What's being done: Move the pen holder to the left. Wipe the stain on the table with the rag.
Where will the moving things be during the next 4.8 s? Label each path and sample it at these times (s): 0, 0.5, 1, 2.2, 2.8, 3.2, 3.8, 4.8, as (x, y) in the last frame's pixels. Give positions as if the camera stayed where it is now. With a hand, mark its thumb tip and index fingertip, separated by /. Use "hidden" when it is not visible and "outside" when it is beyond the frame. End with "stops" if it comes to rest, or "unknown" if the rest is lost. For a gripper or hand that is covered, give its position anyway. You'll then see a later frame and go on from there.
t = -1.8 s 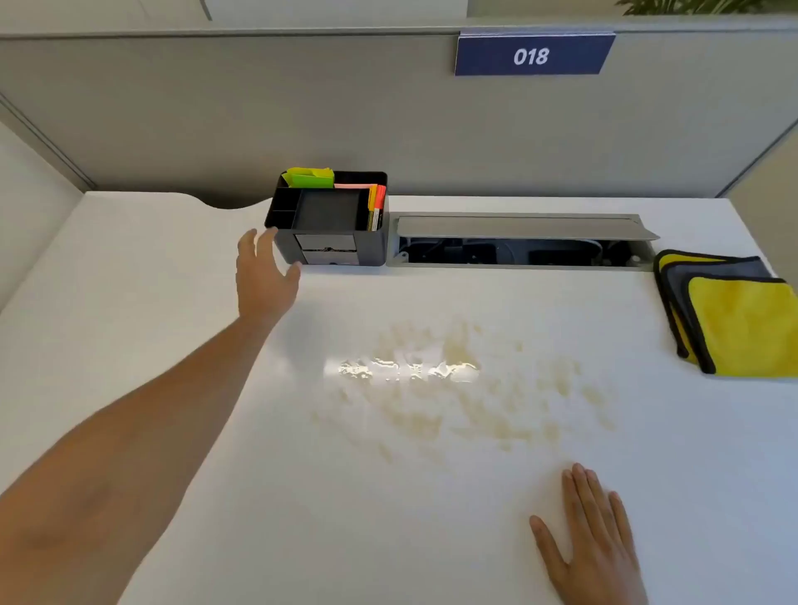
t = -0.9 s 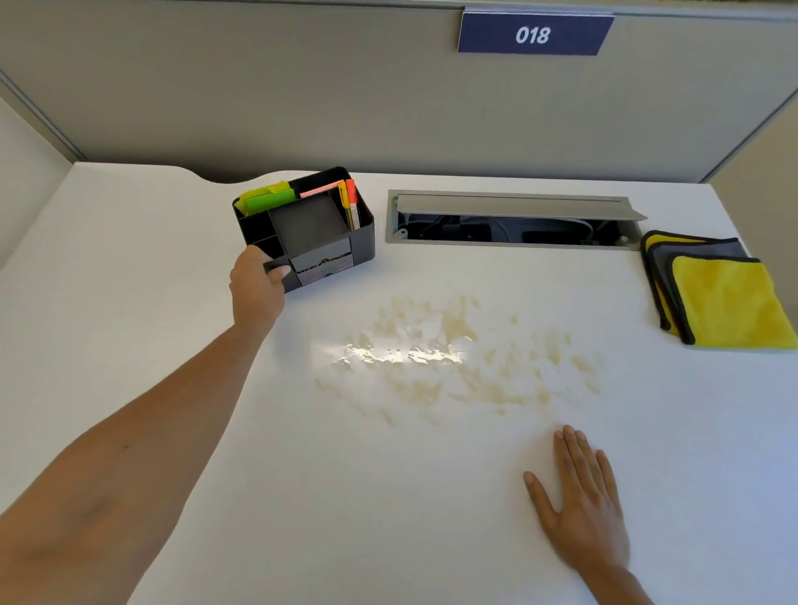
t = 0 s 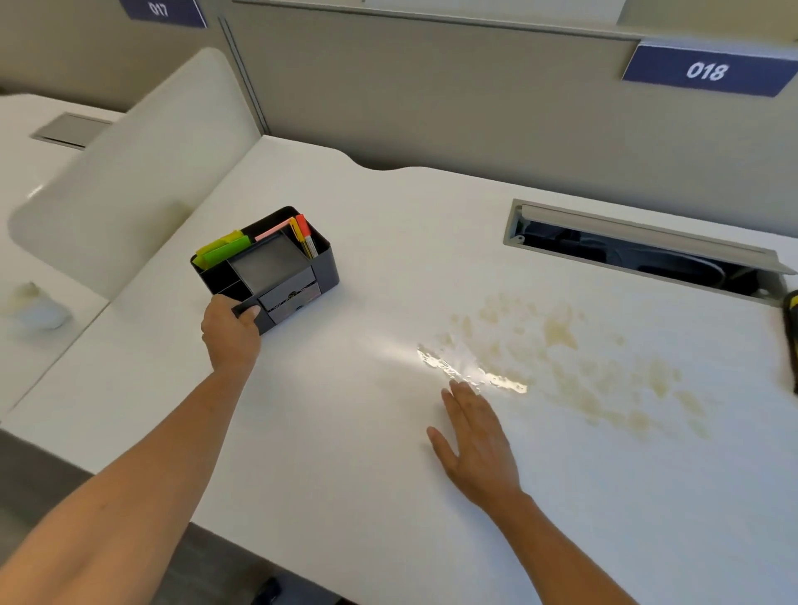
black desk pen holder: (267, 268) (244, 254) (248, 237) stops
yellow and gray rag: (792, 331) (792, 331) (792, 331) (792, 331) (792, 331) outside (724, 392) (625, 346)
left hand: (254, 308)/(242, 309) (228, 294)/(216, 294) (232, 269)/(215, 270) (521, 459)/(504, 429) (535, 472)/(510, 440) (529, 468)/(510, 438) stops
right hand: (433, 431)/(447, 392) (374, 431)/(385, 400) (373, 428)/(384, 398) (642, 425)/(667, 402) outside outside (668, 409)/(666, 399) (587, 339)/(620, 319)

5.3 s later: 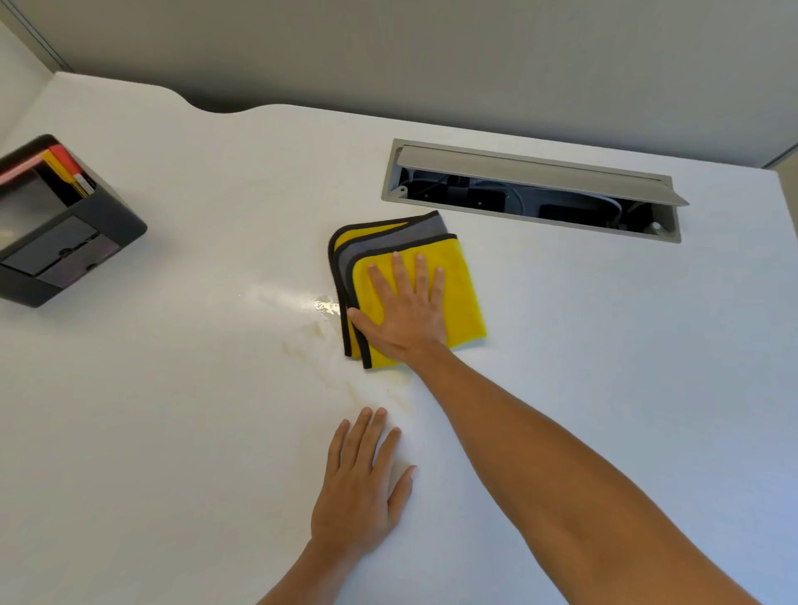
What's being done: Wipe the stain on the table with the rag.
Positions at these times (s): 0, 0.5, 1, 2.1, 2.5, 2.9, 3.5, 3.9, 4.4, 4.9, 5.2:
yellow and gray rag: (407, 291) (452, 296) (544, 392) (389, 297) (296, 294) (305, 368) (528, 432) (624, 457) (607, 342) (434, 243) (334, 287)
left hand: (407, 469)/(392, 432) (409, 472)/(395, 434) (408, 471)/(395, 434) (280, 432)/(268, 406) (283, 431)/(272, 406) (271, 426)/(257, 387) (272, 436)/(266, 400) (276, 437)/(267, 399) (278, 430)/(266, 399) (277, 424)/(266, 397) (275, 424)/(266, 397)
right hand: (355, 307)/(377, 265) (423, 309)/(429, 276) (503, 408)/(530, 366) (328, 305)/(374, 272) (247, 318)/(274, 277) (260, 405)/(281, 355) (473, 447)/(504, 401) (560, 455)/(602, 415) (551, 337)/(592, 311) (380, 253)/(412, 224) (288, 320)/(310, 272)

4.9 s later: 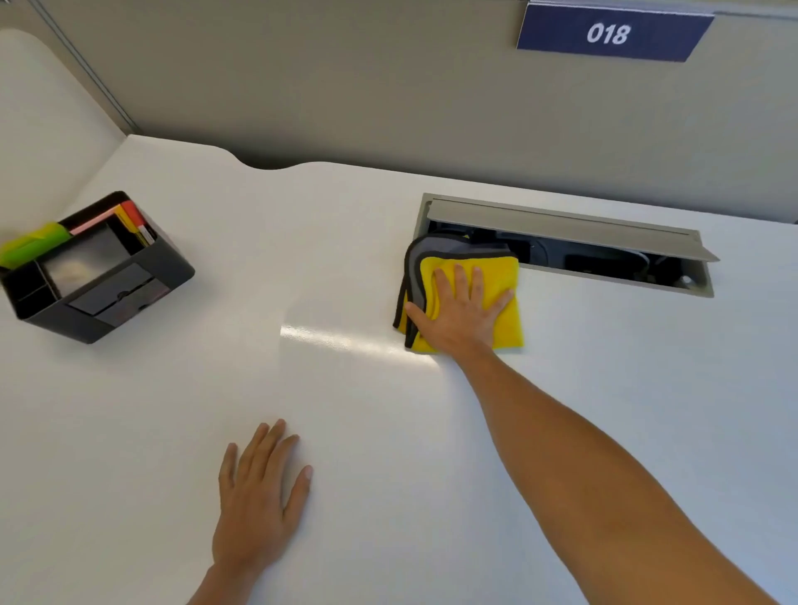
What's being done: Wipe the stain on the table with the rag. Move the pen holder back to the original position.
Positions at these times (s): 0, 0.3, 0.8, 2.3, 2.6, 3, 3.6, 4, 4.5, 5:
black desk pen holder: (94, 267) (94, 267) (94, 267) (94, 267) (94, 267) (94, 267) (88, 267) (106, 258) (245, 215) (336, 208)
yellow and gray rag: (461, 293) (365, 334) (359, 411) (379, 441) (337, 410) (325, 412) stops
left hand: (304, 470)/(294, 441) (302, 470)/(294, 441) (307, 481)/(292, 447) (273, 473)/(281, 450) (250, 481)/(269, 452) (163, 380)/(162, 360) (88, 313)/(61, 304) (99, 301)/(82, 300) (217, 254)/(205, 251) (301, 232)/(291, 226)
right hand: (410, 302)/(440, 274) (320, 365)/(342, 318) (327, 451)/(336, 401) (322, 490)/(351, 432) (275, 450)/(310, 400) (325, 465)/(362, 419) (329, 462)/(363, 415) (327, 462)/(363, 413) stops

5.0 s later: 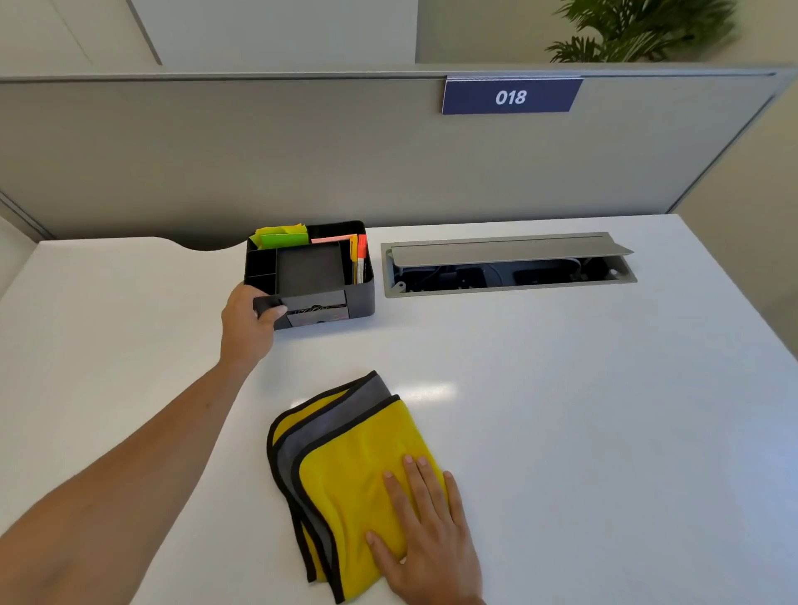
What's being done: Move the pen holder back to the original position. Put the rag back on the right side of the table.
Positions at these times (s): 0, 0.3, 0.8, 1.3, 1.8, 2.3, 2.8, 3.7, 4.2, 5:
black desk pen holder: (309, 274) (320, 261) stops
yellow and gray rag: (354, 482) (354, 482) (354, 482) (354, 482) (357, 483) (434, 481) (580, 504) (764, 305) (723, 329) (736, 318)
left hand: (282, 306)/(269, 301) (293, 289)/(281, 285) (297, 315)/(261, 270) (325, 544)/(297, 516) (330, 566)/(298, 532) (335, 575)/(306, 535) (517, 487)/(494, 451) (553, 423)/(522, 403) (546, 423)/(520, 400) (543, 422)/(520, 399)
right hand: (367, 537)/(390, 474) (368, 536)/(388, 476) (367, 537)/(387, 476) (370, 533)/(391, 474) (399, 476)/(418, 440) (481, 478)/(476, 442) (642, 511)/(656, 470) outside (702, 347)/(706, 323) (676, 337)/(691, 315)

